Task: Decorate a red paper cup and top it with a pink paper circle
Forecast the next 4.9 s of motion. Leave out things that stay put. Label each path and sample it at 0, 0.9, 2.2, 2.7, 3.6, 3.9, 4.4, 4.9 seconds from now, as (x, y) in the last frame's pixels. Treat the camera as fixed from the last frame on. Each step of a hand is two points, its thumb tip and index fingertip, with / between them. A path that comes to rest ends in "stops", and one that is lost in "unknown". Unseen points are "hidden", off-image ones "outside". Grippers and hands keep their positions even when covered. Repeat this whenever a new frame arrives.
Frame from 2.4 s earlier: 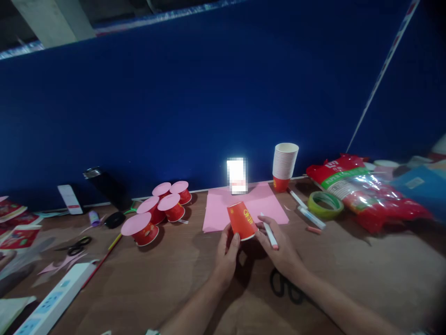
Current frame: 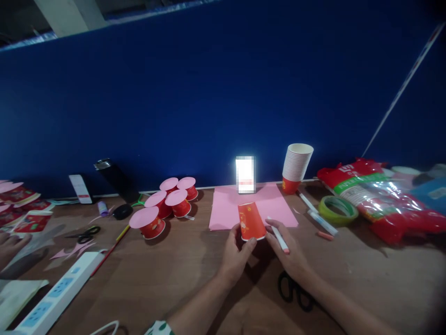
red paper cup with gold print: (252, 221) (251, 223) (256, 221) (255, 224) (251, 232) (248, 236) stops
white marker with pink end: (279, 237) (280, 238) (290, 242) (285, 251) (280, 263) (278, 265) (295, 261) (286, 263)
left hand: (257, 237)/(248, 222) (253, 236)/(250, 221) (246, 233)/(245, 219) (258, 246)/(253, 222) (234, 223)/(262, 230) (234, 224)/(258, 229) (230, 222)/(253, 232) (231, 222)/(255, 234)
right hand: (268, 232)/(266, 220) (268, 235)/(265, 222) (276, 236)/(274, 225) (273, 242)/(267, 235) (268, 251)/(260, 246) (265, 256)/(258, 248) (278, 262)/(267, 256) (270, 261)/(265, 260)

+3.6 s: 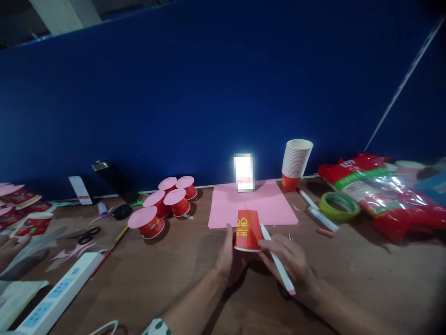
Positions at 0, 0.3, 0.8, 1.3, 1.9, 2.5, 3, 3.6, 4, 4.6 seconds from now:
white marker with pink end: (277, 262) (275, 263) (293, 260) (283, 261) (283, 260) (282, 260) (283, 261) (282, 259) (285, 257) (284, 254)
left hand: (231, 222)/(260, 228) (232, 222)/(256, 227) (228, 220)/(252, 230) (228, 221)/(253, 232) stops
right hand: (266, 249)/(258, 245) (263, 254)/(255, 246) (275, 260)/(264, 254) (267, 259)/(262, 259) (266, 259)/(261, 258) (266, 258)/(260, 255) (267, 256)/(261, 257) (267, 255)/(266, 263) (270, 253)/(267, 258) (270, 251)/(268, 257)

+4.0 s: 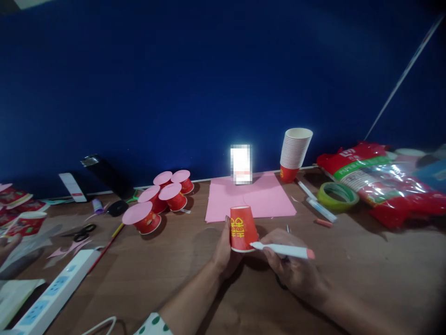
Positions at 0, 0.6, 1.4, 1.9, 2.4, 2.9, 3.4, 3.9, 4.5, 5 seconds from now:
white marker with pink end: (283, 249) (282, 247) (283, 244) (286, 242) (285, 242) (284, 240) (284, 243) (285, 242) stops
left hand: (227, 215)/(253, 229) (227, 216)/(252, 228) (227, 216)/(251, 227) (228, 216)/(252, 227) (228, 216)/(251, 227) (228, 221)/(251, 226) (235, 220)/(250, 225) (240, 223)/(250, 226) stops

